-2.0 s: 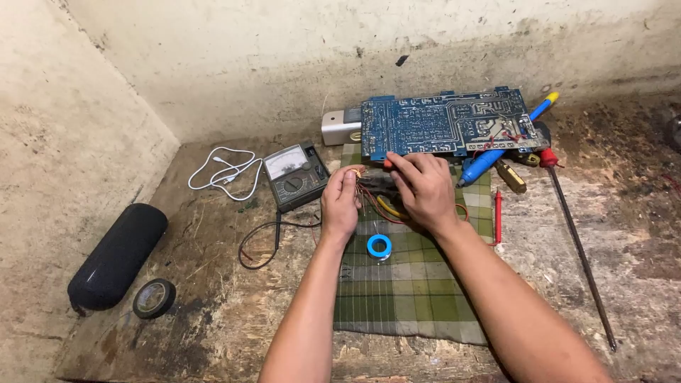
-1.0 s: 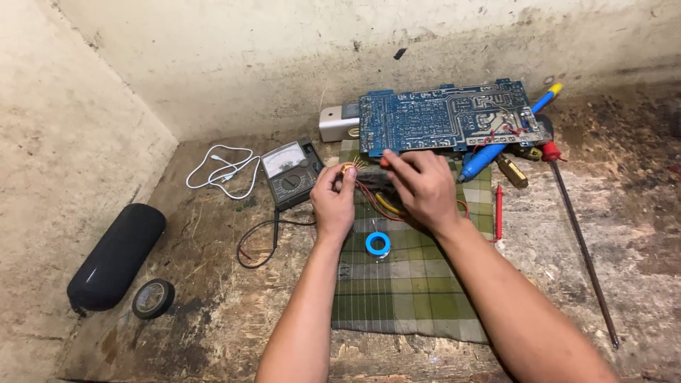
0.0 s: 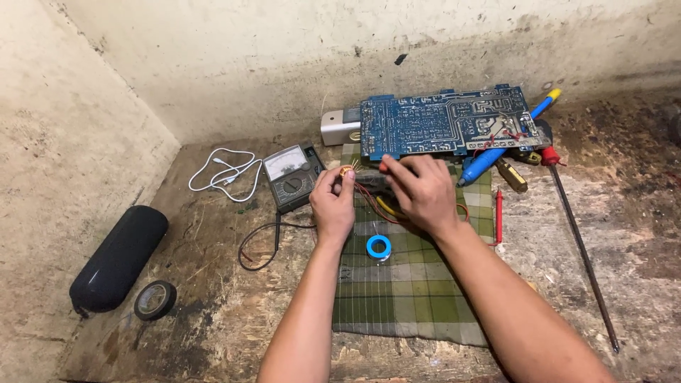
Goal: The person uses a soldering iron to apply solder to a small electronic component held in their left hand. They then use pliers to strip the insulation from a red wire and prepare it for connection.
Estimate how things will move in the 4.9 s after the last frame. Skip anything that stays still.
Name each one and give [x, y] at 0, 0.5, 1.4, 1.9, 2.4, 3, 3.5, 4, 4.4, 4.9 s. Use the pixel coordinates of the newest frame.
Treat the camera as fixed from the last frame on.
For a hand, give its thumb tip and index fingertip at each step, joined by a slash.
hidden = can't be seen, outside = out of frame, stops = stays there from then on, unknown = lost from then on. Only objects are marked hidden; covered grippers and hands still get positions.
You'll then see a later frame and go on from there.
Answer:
small wire-wound component with splayed leads: [348, 169] [346, 169] [363, 175] [367, 178] [348, 175] [344, 176] [353, 175] stops
left hand: [351, 174]/[351, 169] [349, 172]/[348, 167] [363, 186]/[363, 185] [379, 179]/[379, 173] [358, 172]/[358, 174] [356, 172]/[355, 176] [363, 174]/[360, 178] stops

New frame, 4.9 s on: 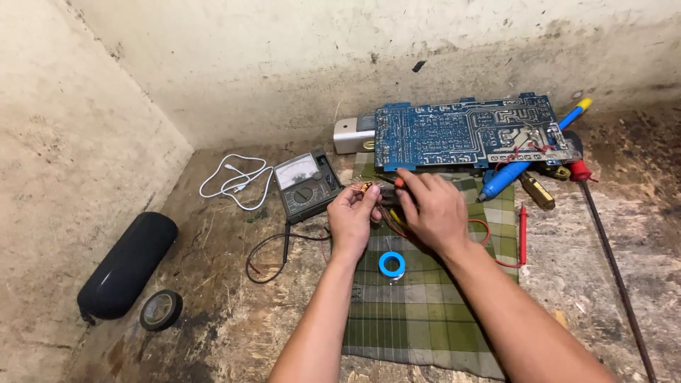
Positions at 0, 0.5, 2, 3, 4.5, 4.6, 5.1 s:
small wire-wound component with splayed leads: [365, 187] [365, 186] [363, 182] [362, 182] [342, 177] stops
orange and black utility knife: [403, 183] [407, 182] [402, 187] [407, 186] [449, 210] stops
left hand: [376, 187]/[375, 187] [376, 187]/[374, 187] [361, 183]/[374, 192] [371, 184]/[364, 178] [346, 181]/[346, 179] stops
right hand: [400, 191]/[399, 174] [403, 189]/[402, 170] [398, 190]/[395, 175] [398, 192]/[398, 174] [386, 225]/[412, 228] [372, 270]/[399, 255] [388, 245]/[389, 229]

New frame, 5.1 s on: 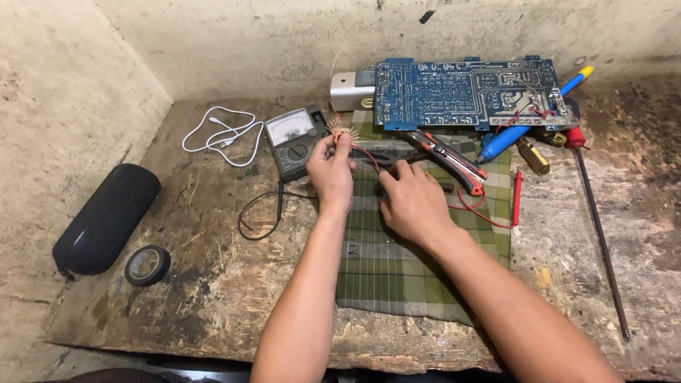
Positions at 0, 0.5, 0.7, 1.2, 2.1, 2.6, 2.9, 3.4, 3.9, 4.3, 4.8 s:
small wire-wound component with splayed leads: [340, 133] [339, 136] [334, 150] [354, 179] [361, 180] [326, 160] [318, 163] [335, 166] stops
blue solder spool: hidden hidden hidden [398, 196] [398, 196] [388, 191] [357, 166] [363, 165] stops
orange soldering iron: hidden hidden hidden hidden [498, 152] [396, 173] [364, 140] [441, 134] [430, 139] stops
left hand: [347, 136]/[345, 136] [345, 139]/[344, 139] [340, 151]/[336, 152] [356, 180]/[354, 174] [366, 183]/[360, 175] [328, 162]/[324, 158] [318, 163]/[315, 160] [331, 168]/[330, 163] stops
right hand: [384, 204]/[386, 187] [381, 182]/[388, 184] [384, 173]/[392, 167] unknown

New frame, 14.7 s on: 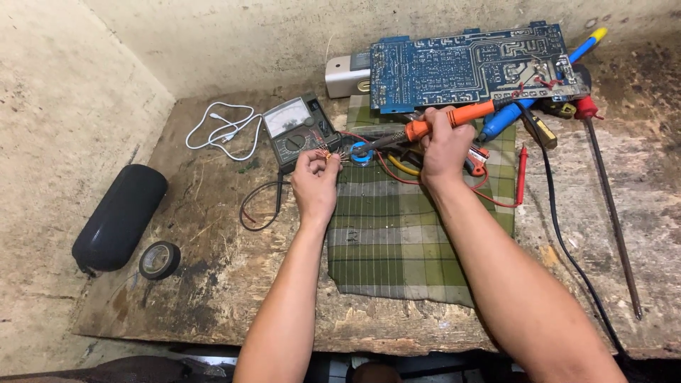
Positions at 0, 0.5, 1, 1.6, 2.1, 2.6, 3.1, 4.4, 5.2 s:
orange soldering iron: [426, 127] [429, 126] [429, 126] [428, 127] [427, 126] [429, 125] [438, 127] [416, 155] [414, 156]
right hand: [431, 111]/[428, 120] [434, 111]/[430, 120] [437, 110]/[432, 119] [432, 111]/[427, 120] [430, 112]/[427, 118] [434, 110]/[429, 117] [456, 109]/[436, 120] [419, 139]/[413, 146] [416, 139]/[409, 148]

